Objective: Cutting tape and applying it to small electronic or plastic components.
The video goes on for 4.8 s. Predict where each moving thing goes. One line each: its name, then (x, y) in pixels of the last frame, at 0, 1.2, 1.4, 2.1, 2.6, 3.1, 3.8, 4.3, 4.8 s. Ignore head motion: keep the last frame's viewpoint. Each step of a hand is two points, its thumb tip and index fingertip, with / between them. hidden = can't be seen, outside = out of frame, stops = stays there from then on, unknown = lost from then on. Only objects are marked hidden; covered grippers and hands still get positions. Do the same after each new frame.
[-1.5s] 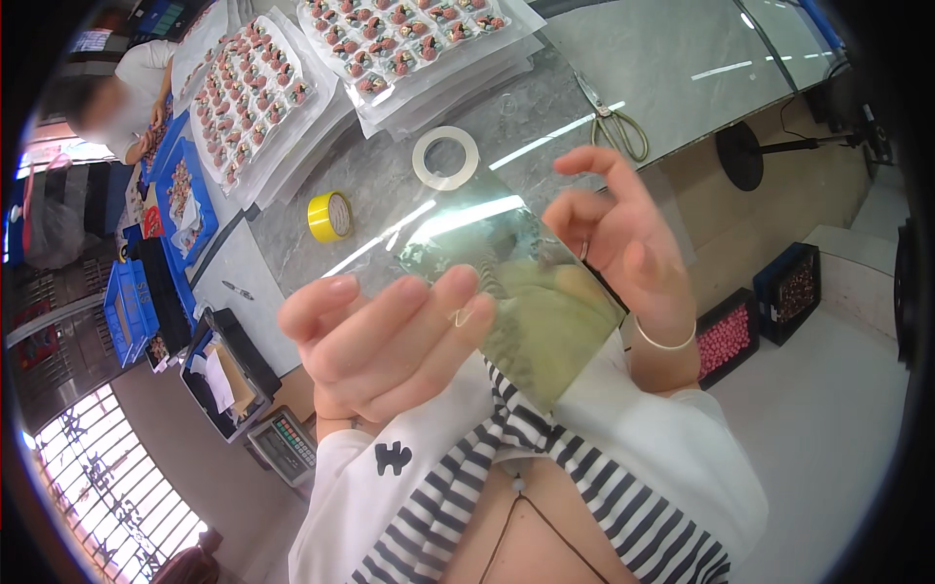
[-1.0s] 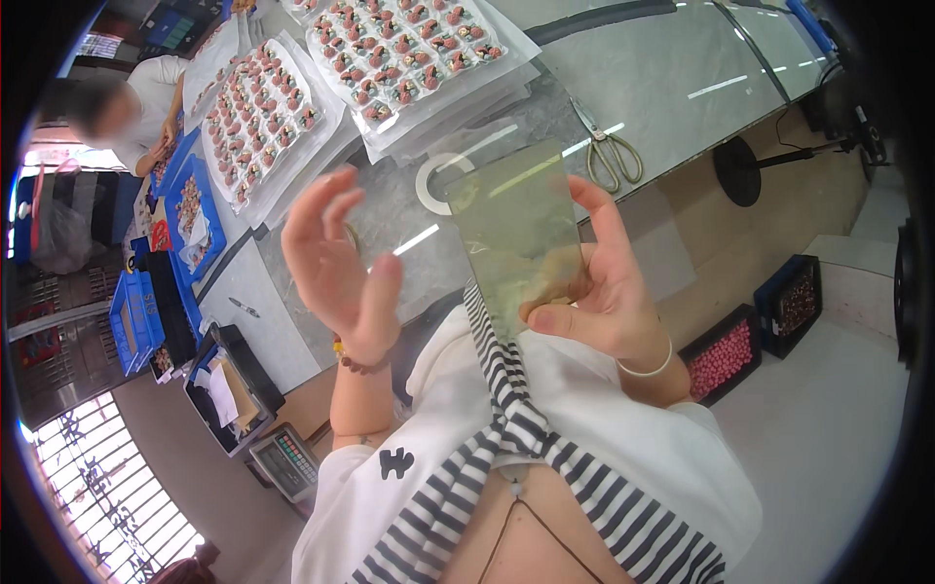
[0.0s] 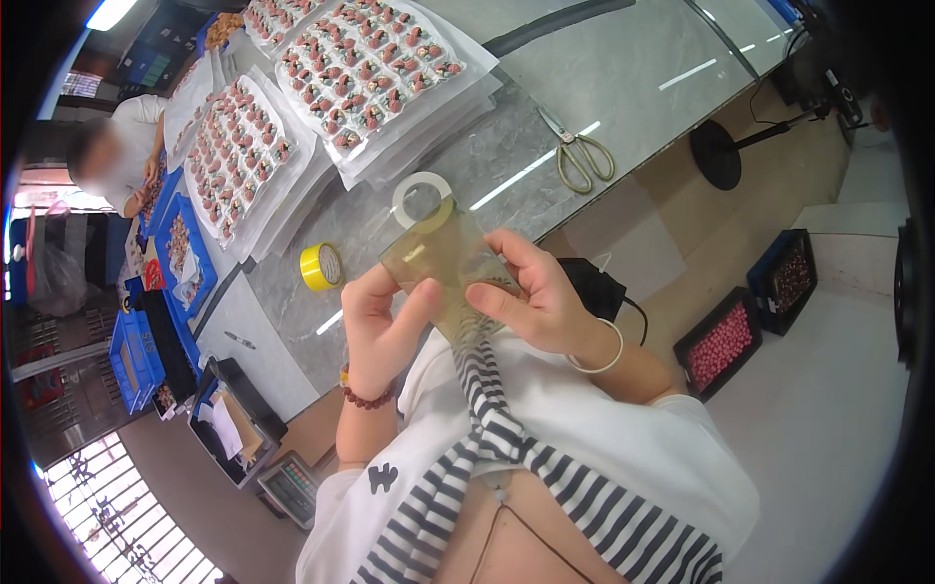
green translucent film sheet: (447, 266) (499, 309) (514, 313) (498, 287) (495, 292) (468, 272) (492, 275) (476, 279) (478, 283)
left hand: (424, 282)/(436, 266) (475, 319)/(485, 308) (486, 326)/(486, 327) (477, 304)/(464, 309) (478, 305)/(466, 307) (464, 285)/(452, 291) (478, 294)/(462, 299) (476, 293)/(459, 295) (477, 294)/(454, 302)
right hand: (473, 303)/(460, 261) (560, 203)/(489, 220) (552, 172)/(490, 206) (549, 158)/(513, 182) (503, 180)/(486, 173) (476, 274)/(468, 266) (503, 196)/(510, 184) (488, 256)/(491, 248) (495, 282)/(485, 276)

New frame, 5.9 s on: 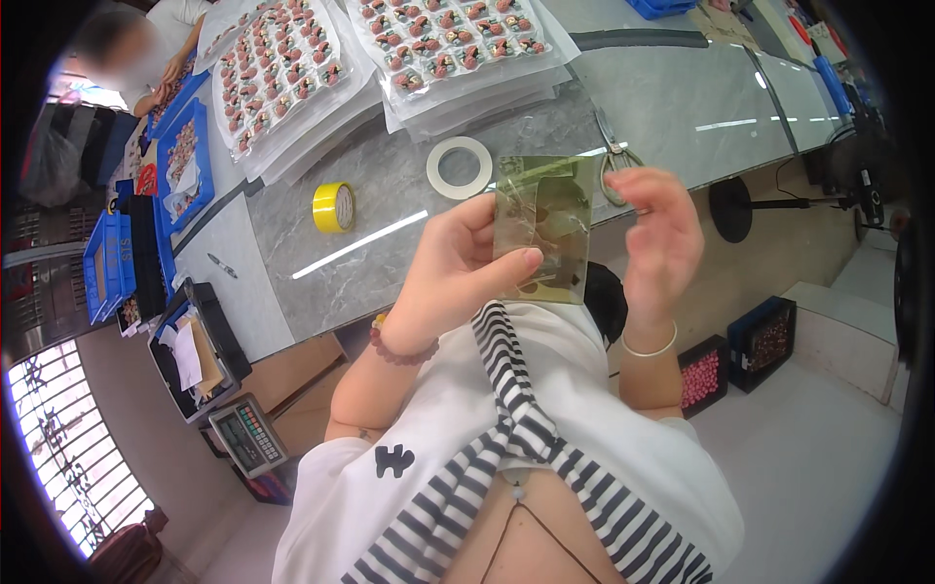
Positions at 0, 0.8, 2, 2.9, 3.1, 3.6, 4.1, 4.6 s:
green translucent film sheet: (542, 229) (552, 238) (490, 235) (499, 276) stops
yellow tape roll: (335, 207) (335, 207) (332, 208) (482, 345) (494, 350) (470, 291) (532, 360) (534, 399)
left hand: (542, 256)/(542, 207) (520, 270)/(528, 245) (356, 218)/(312, 222) (478, 359)/(443, 374) (487, 349)/(465, 377) (470, 359)/(464, 277) (491, 363)/(497, 374) (477, 442)/(495, 356)
right hand: (624, 235)/(624, 192) (563, 224)/(569, 181) (505, 230)/(499, 219) (550, 358)/(496, 235) (545, 412)/(486, 252) (507, 329)/(512, 330) (563, 413)/(538, 230) (513, 394)/(610, 345)

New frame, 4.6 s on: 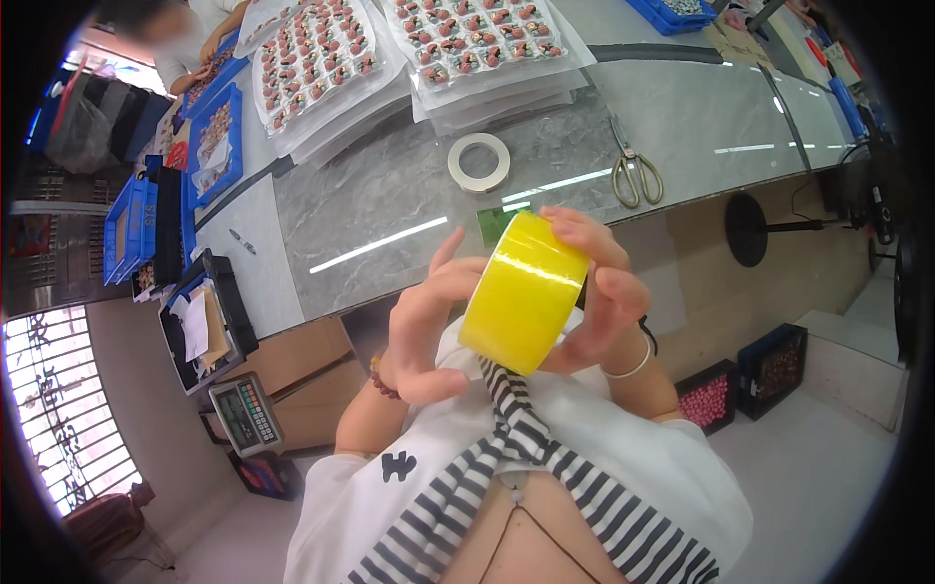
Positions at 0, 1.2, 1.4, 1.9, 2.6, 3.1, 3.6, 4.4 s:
yellow tape roll: (523, 292) (544, 292) (553, 281) (552, 260) (552, 252) (546, 265) (538, 274) (517, 248)
left hand: (469, 384)/(494, 295) (493, 345)/(524, 263) (501, 340)/(528, 260) (515, 325)/(537, 255) (527, 292)/(536, 235) (525, 307)/(531, 249) (510, 318)/(525, 240) (528, 310)/(529, 254)
right hand: (510, 344)/(602, 263) (533, 330)/(580, 308) (536, 332)/(622, 254) (538, 335)/(607, 201) (526, 304)/(607, 219) (521, 312)/(597, 228) unknown

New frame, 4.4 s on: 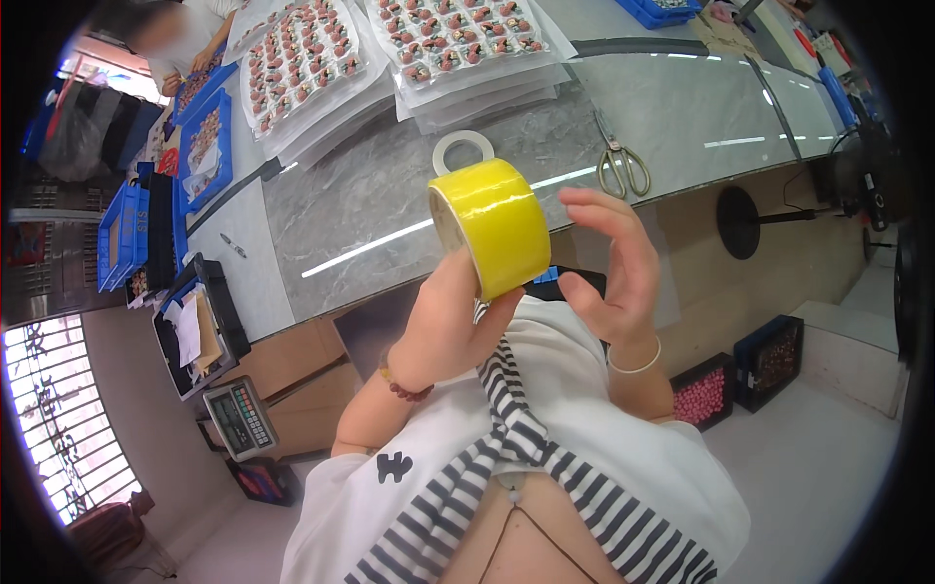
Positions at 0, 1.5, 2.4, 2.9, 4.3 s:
yellow tape roll: (489, 229) (467, 218) (495, 236) (479, 219) (436, 254)
left hand: (509, 298)/(507, 241) (506, 271)/(486, 220) (523, 282)/(507, 229) (522, 261)/(487, 212) (444, 258)/(422, 266)
right hand: (557, 276)/(592, 201) (534, 228)/(542, 220) (532, 238)/(542, 232) (494, 276)/(497, 269) (567, 191)/(567, 193)

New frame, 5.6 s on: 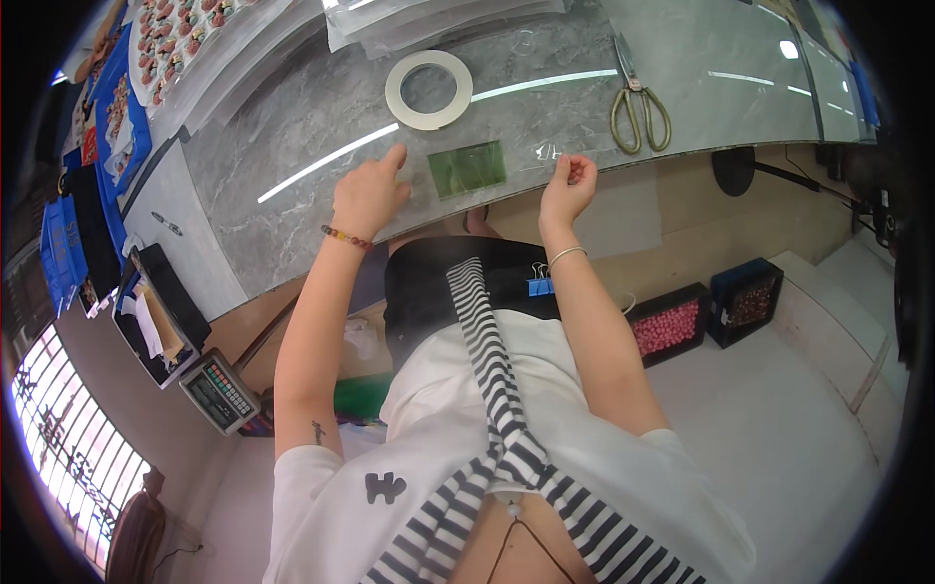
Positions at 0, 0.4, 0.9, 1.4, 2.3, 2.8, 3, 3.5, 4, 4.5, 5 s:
yellow tape roll: hidden (352, 205) (358, 205) (359, 204) (362, 203) (363, 201) (364, 200) (367, 200) (367, 198) stops
left hand: (401, 186)/(400, 165) (405, 175)/(405, 161) (411, 173)/(406, 167) (411, 173)/(406, 169) (413, 166)/(412, 169) (416, 166)/(415, 169) (417, 162)/(416, 168) (420, 164)/(418, 168) stops
right hand: (566, 156)/(570, 160) (569, 154)/(573, 159) (568, 154)/(572, 157) (567, 154)/(571, 159) (567, 153)/(572, 158) (567, 152)/(572, 157) (567, 153)/(571, 157) (567, 152)/(571, 157) (582, 147)/(578, 152) (552, 140)/(545, 132) (520, 140)/(513, 135)

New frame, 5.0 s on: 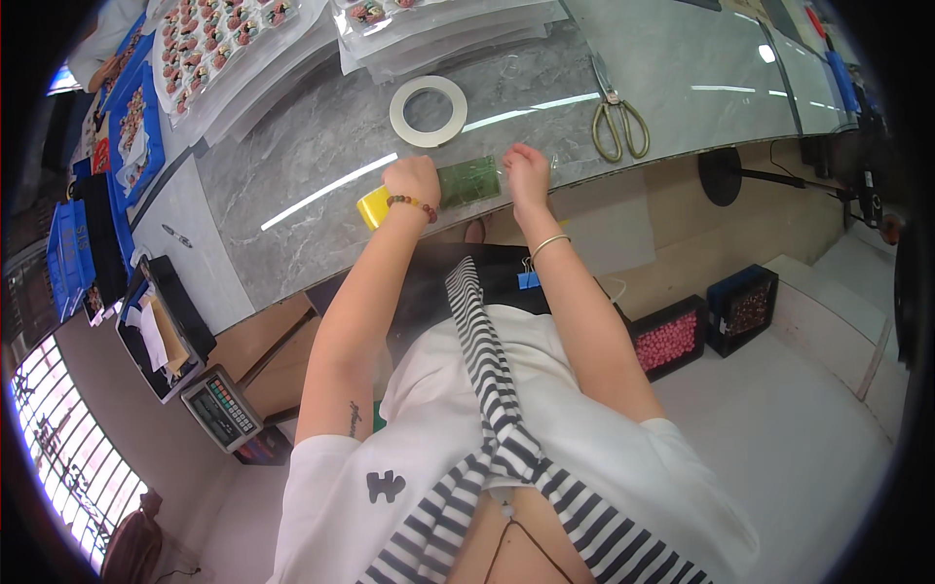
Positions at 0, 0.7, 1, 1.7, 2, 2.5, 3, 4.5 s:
yellow tape roll: (375, 207) (395, 202) (394, 202) stops
metal scissors: (617, 112) (617, 109) (613, 113) (599, 127) (602, 146) (495, 246) (462, 239) (610, 119)
left hand: (424, 177)/(422, 179) (411, 213)/(392, 184) (403, 219)/(386, 193) (397, 224)/(380, 199) stops
right hand: (511, 155)/(506, 152) (605, 122)/(624, 113) (600, 130)/(616, 126) (604, 149)/(624, 142) (593, 156)/(606, 161) (515, 196)/(494, 275) (463, 196)/(466, 264) (498, 192)/(484, 169)

